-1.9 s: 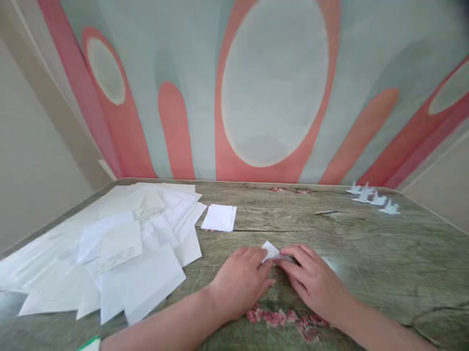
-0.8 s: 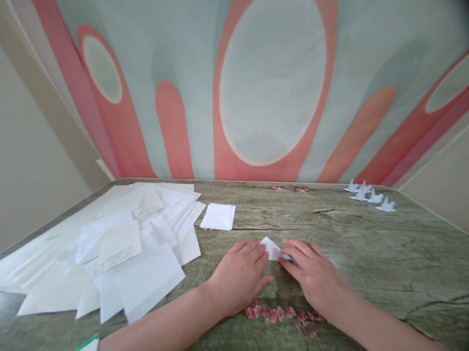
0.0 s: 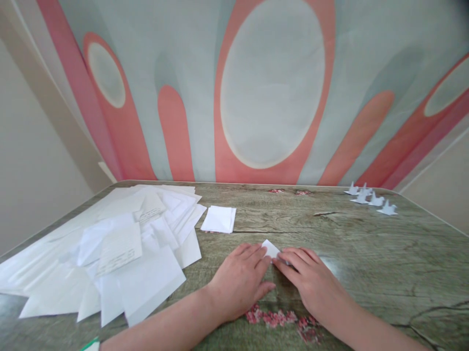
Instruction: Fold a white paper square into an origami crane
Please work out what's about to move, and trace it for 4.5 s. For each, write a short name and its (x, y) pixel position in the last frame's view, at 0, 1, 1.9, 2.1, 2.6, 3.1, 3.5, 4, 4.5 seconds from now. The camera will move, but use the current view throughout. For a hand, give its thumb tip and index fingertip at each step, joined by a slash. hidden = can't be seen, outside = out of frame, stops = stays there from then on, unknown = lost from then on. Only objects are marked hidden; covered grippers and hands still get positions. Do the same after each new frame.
left hand: (275, 287)/(272, 261) (255, 285)/(250, 262) (252, 282)/(249, 274) (256, 276)/(254, 265) (252, 260)/(255, 248) (257, 268)/(263, 244) (259, 277)/(271, 244) (259, 272)/(271, 248) (252, 260)/(259, 261)
right hand: (287, 270)/(274, 263) (305, 275)/(287, 261) (283, 259)/(285, 260) (281, 258)/(284, 257) (282, 254)/(287, 265) (281, 261)/(283, 274) (276, 272)/(266, 261) (275, 282)/(263, 254) (287, 272)/(268, 249)

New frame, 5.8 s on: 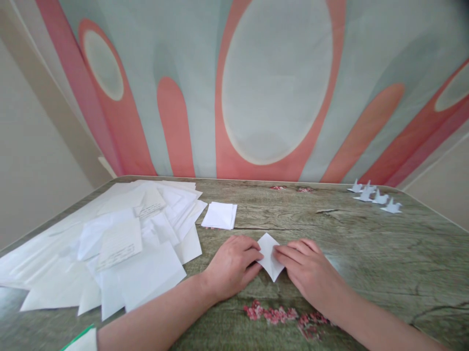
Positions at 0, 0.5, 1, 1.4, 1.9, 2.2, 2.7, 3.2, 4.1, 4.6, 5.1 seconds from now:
folded white paper square: (270, 255) (269, 250) (269, 249) (271, 248) (270, 247) (269, 247) (271, 250) (274, 252) (270, 248) stops
left hand: (263, 266)/(266, 262) (261, 260)/(265, 262) (264, 259)/(263, 263) (260, 255)/(265, 237) (265, 263)/(272, 247) (264, 264)/(274, 253) (261, 258)/(272, 252) (262, 263)/(277, 255) (263, 258)/(274, 254) (262, 252)/(275, 246) (267, 253)/(275, 247)
right hand: (285, 262)/(274, 260) (283, 265)/(273, 262) (284, 259)/(279, 267) (282, 248)/(288, 259) (279, 246)/(285, 255) (279, 246)/(284, 255) (282, 245)/(287, 253) (284, 247)/(288, 255) (282, 258)/(270, 249) (283, 253)/(274, 246) (282, 255)/(273, 249)

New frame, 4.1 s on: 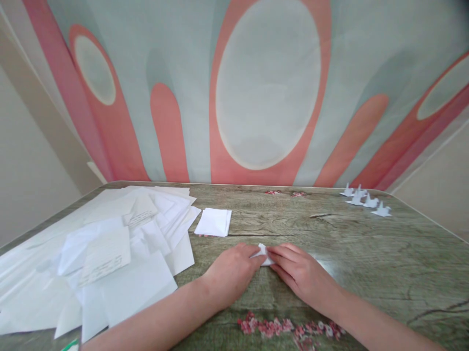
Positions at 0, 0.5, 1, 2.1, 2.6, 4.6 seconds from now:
left hand: (257, 267)/(267, 262) (256, 260)/(268, 253) (260, 261)/(269, 254) (260, 262)/(266, 256) (256, 256)/(264, 251) unknown
right hand: (275, 266)/(263, 257) (277, 261)/(268, 253) (276, 262)/(267, 257) (275, 265)/(270, 259) (273, 254)/(268, 251) (275, 252)/(270, 249)

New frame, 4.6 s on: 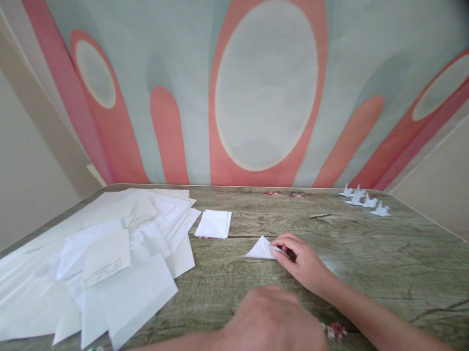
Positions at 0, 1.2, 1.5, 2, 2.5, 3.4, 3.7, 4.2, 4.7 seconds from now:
right hand: (276, 253)/(271, 250) (276, 249)/(270, 247) (279, 258)/(274, 260) (283, 267)/(270, 266) (277, 248)/(284, 260) (273, 244)/(280, 250) (273, 244)/(280, 251) (278, 244)/(281, 251) (278, 244)/(281, 251)

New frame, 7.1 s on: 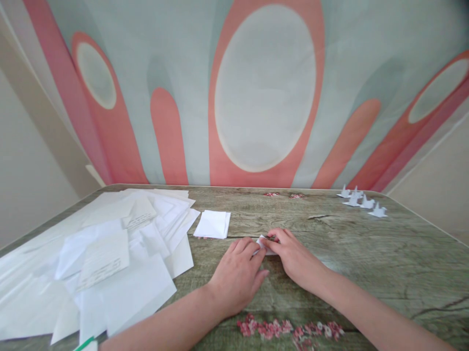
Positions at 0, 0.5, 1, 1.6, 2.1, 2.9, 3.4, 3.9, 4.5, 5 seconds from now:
left hand: (268, 273)/(269, 252) (269, 274)/(269, 254) (268, 272)/(266, 258) (266, 266)/(266, 251) (266, 268)/(265, 252) (270, 270)/(267, 252) (268, 270)/(261, 254) (252, 267)/(245, 255) (253, 256)/(249, 256) (252, 255)/(258, 237)
right hand: (272, 249)/(259, 244) (270, 250)/(260, 244) (271, 249)/(261, 243) (281, 262)/(269, 252) (289, 263)/(278, 254) (280, 261)/(271, 254) (279, 262)/(271, 254) (285, 260)/(279, 257) (289, 247)/(283, 240) (282, 258)/(280, 256)

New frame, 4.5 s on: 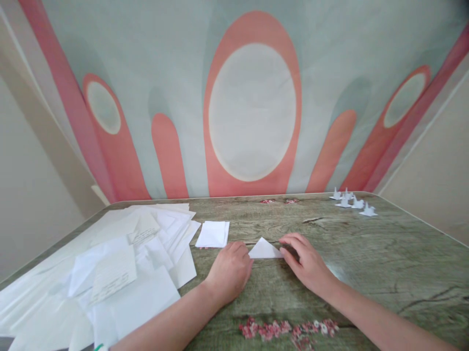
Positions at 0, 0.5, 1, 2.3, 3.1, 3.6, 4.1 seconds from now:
folded white paper square: (263, 250) (263, 254) (267, 259) (270, 260) (269, 262) (271, 257) (270, 257)
left hand: (253, 262)/(250, 263) (252, 261)/(256, 244) (255, 264)/(262, 248) (265, 271)/(265, 248) (259, 269)/(265, 255) (258, 271)/(266, 270) (258, 269)/(263, 271)
right hand: (285, 251)/(280, 245) (280, 262)/(278, 260) (280, 263)/(279, 260) (284, 256)/(273, 250) (280, 263)/(268, 261) (282, 257)/(271, 249) (289, 269)/(274, 264)

